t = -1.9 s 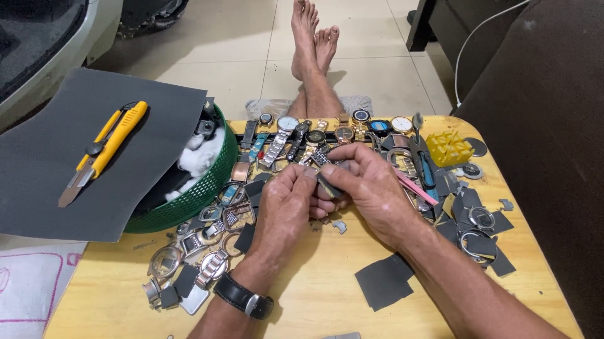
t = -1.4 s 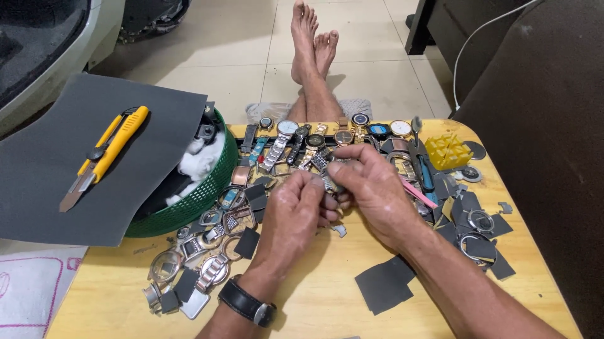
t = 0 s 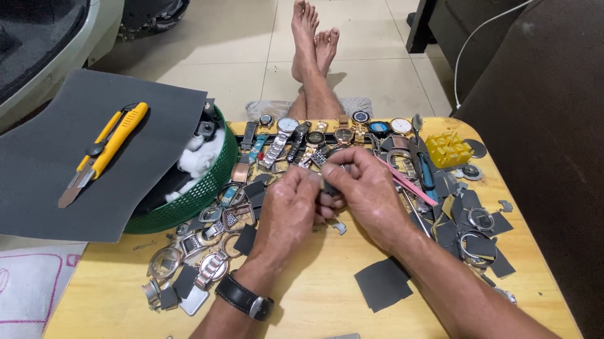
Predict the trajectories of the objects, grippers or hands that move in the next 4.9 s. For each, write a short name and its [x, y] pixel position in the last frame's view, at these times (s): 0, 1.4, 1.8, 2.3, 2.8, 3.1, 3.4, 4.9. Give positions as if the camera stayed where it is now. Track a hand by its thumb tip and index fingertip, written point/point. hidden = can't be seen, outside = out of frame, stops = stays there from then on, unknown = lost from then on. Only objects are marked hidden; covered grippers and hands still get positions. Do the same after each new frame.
small folded dark sandpaper piece: [330, 185] [327, 187] [333, 186] [326, 191] [329, 186] [332, 183] [333, 184] [336, 166]
left hand: [315, 178]/[326, 188] [309, 176]/[321, 187] [313, 179]/[324, 192] [305, 176]/[319, 185] [311, 178]/[323, 188] [310, 178]/[321, 189] [308, 178]/[319, 189] [315, 175]/[317, 175]

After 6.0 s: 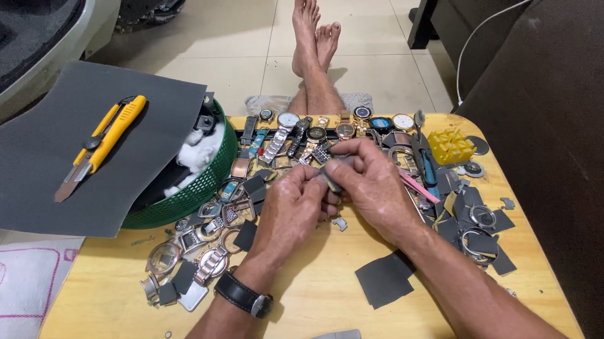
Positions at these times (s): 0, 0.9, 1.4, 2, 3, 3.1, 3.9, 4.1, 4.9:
small folded dark sandpaper piece: [333, 177] [334, 179] [332, 179] [337, 176] [333, 180] [337, 175] [333, 180] [331, 180] [347, 157]
right hand: [330, 163]/[333, 150] [325, 163]/[330, 154] [332, 164]/[333, 155] [341, 160]/[341, 153] [332, 165]/[335, 155] [339, 160]/[340, 154] [328, 164]/[331, 161] [323, 166]/[324, 163] [337, 155]/[347, 145]

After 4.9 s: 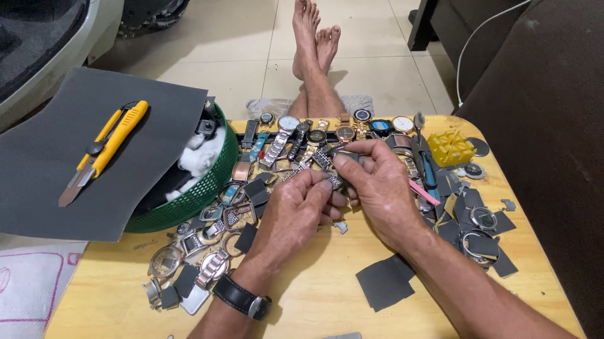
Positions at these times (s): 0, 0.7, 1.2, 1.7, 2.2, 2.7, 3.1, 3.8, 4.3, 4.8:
small folded dark sandpaper piece: [346, 160] [342, 172] [341, 173] [343, 172] [342, 168] [341, 172] [344, 174] [346, 168] stops
right hand: [337, 158]/[347, 148] [331, 163]/[339, 149] [329, 168]/[338, 149] [332, 167]/[342, 149] [342, 158]/[349, 150] [326, 169]/[341, 150] [334, 164]/[347, 149] [343, 156]/[354, 148] stops

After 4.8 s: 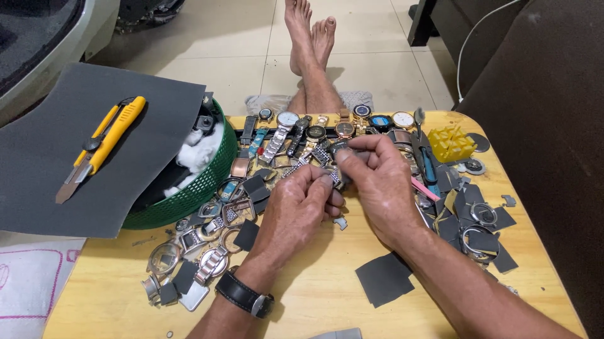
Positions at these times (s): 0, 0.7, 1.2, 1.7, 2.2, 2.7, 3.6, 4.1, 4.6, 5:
right hand: [340, 153]/[351, 143] [328, 162]/[341, 149] [328, 164]/[339, 141] [334, 156]/[333, 147] [337, 160]/[339, 145] [337, 159]/[343, 148] [337, 157]/[346, 142] [334, 156]/[333, 149] [338, 154]/[346, 145] [330, 157]/[341, 145]

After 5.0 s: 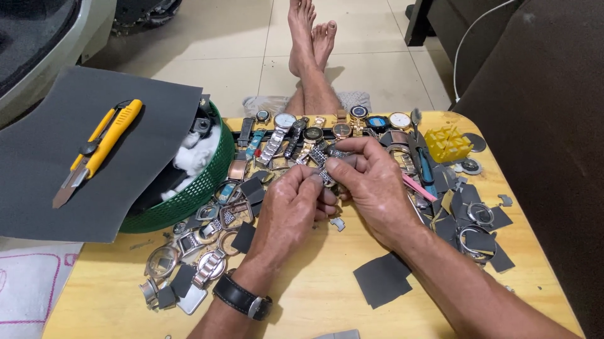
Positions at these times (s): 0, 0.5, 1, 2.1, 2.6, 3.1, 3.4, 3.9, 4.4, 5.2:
small folded dark sandpaper piece: [341, 167] [342, 170] [342, 169] [342, 174] [339, 177] [330, 179] [335, 175] [340, 172] [343, 159] [344, 166]
left hand: [317, 180]/[328, 188] [328, 183]/[333, 186] [328, 188]/[333, 179] [321, 181]/[331, 185] [324, 182]/[334, 190] [315, 178]/[330, 178] [322, 183]/[332, 179] [330, 185]/[337, 184] [328, 184]/[336, 187] [318, 180]/[330, 184]
right hand: [328, 160]/[338, 147] [332, 155]/[339, 148] [334, 156]/[342, 151] [334, 155]/[338, 150] [331, 155]/[340, 148] [325, 161]/[327, 158] [334, 155]/[337, 157] [334, 157]/[341, 155] [329, 158]/[339, 146] [328, 162]/[338, 149]

